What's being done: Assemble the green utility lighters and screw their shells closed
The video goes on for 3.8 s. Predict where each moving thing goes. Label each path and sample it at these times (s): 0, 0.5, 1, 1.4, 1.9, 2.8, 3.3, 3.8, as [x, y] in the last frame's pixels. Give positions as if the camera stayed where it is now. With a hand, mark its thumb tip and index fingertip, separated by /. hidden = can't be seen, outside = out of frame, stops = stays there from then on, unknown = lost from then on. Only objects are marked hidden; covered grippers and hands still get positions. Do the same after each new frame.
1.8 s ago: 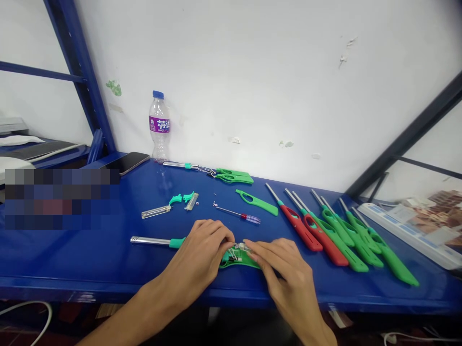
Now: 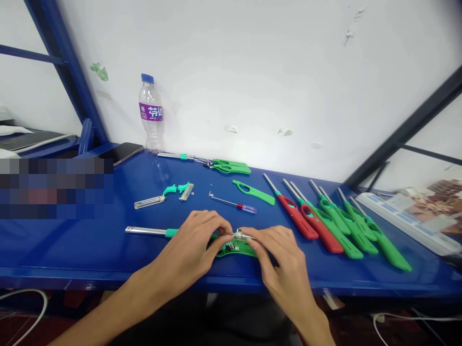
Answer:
clear lighter fuel tank: [247, 237] [247, 236] [249, 237] [250, 238] [245, 243] [244, 249] stops
left hand: [230, 233]/[231, 239] [224, 228]/[229, 234] [194, 229]/[200, 229] [199, 231]/[208, 238] [199, 232]/[207, 240] [200, 231]/[209, 238] [199, 230]/[209, 239] [200, 232]/[215, 234]
right hand: [253, 239]/[241, 233] [254, 238]/[242, 232] [248, 240]/[243, 233] [251, 239]/[242, 237] [250, 241]/[237, 236] [251, 246]/[235, 246] [251, 246]/[236, 249] [250, 249]/[232, 249]

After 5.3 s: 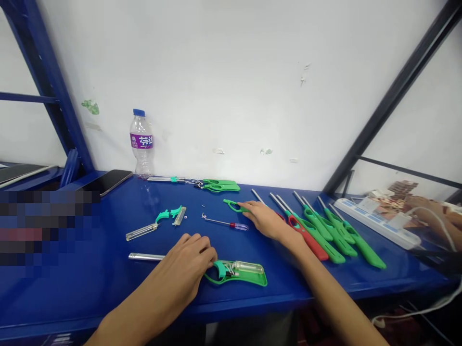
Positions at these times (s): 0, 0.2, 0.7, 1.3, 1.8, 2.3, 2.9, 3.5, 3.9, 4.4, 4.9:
green lighter shell cover: [241, 208] [241, 206] [247, 206] [259, 235] [254, 239] [243, 235] [239, 254] [231, 253] [233, 247] [250, 231] [235, 245]
left hand: [203, 255]/[212, 267] [203, 254]/[212, 266] [214, 257]/[218, 266] [231, 279]/[236, 274] [235, 283]/[236, 277] [192, 237]/[199, 233] [196, 249]/[206, 250] [195, 247]/[215, 232] [196, 244]/[207, 235] [191, 258]/[199, 256] [194, 259]/[201, 271]
right hand: [244, 210]/[237, 203] [249, 211]/[239, 202] [265, 216]/[249, 198] [262, 247]/[259, 216] [257, 250]/[253, 221] [254, 257]/[246, 223] [235, 276]/[226, 259] [260, 255]/[252, 254] [244, 260]/[242, 238] [258, 244]/[251, 241] [245, 251]/[240, 245]

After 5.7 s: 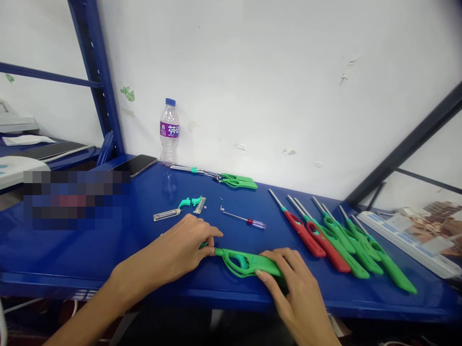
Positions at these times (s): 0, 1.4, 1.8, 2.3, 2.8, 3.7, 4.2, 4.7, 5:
green lighter shell cover: [252, 263] [252, 264] [253, 265] [255, 265] [254, 264] [242, 264] [244, 265] [243, 263] [243, 259]
left hand: [214, 249]/[223, 239] [216, 251]/[223, 250] [217, 251]/[223, 249] [215, 251]/[222, 253] [219, 250]/[219, 257] [222, 250]/[217, 258] [213, 251]/[222, 245] [206, 247]/[209, 256] [206, 244]/[214, 253]
right hand: [260, 269]/[259, 259] [264, 271]/[258, 257] [265, 274]/[257, 256] [265, 274]/[256, 251] [273, 265]/[257, 246] [230, 236]/[226, 212] [231, 235]/[227, 216] [232, 235]/[226, 222] [232, 231]/[230, 234]

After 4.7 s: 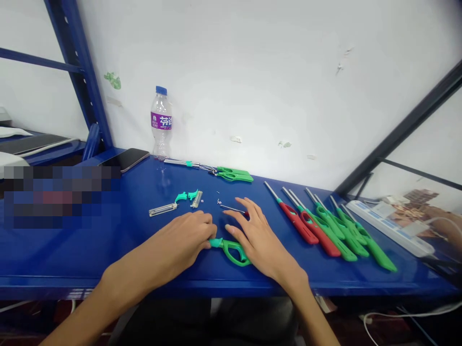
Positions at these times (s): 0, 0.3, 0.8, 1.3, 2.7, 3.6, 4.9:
green utility lighter with metal nozzle: [232, 251] [232, 247] [236, 244] [237, 241] [238, 249] [242, 245] [267, 258]
green lighter shell cover: [242, 254] [241, 250] [244, 247] [244, 246] [244, 256] [263, 243] [292, 257]
left hand: [205, 240]/[208, 249] [204, 237]/[213, 246] [212, 232]/[217, 243] [221, 238]/[222, 232] [214, 239]/[222, 248] [215, 238]/[208, 256] [219, 265]/[239, 254]
right hand: [230, 227]/[224, 214] [230, 223]/[228, 227] [233, 221]/[245, 246] [234, 221]/[249, 249] [233, 227]/[244, 252] [252, 259]/[253, 234] [283, 249]/[275, 246]

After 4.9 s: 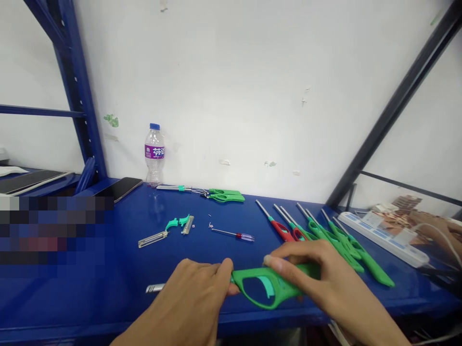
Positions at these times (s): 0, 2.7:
green utility lighter with metal nozzle: [254, 285] [287, 292]
green lighter shell cover: [278, 283] [298, 268]
left hand: [209, 298]/[229, 284] [278, 311]/outside
right hand: [265, 274]/[261, 271] [303, 215]/[305, 218]

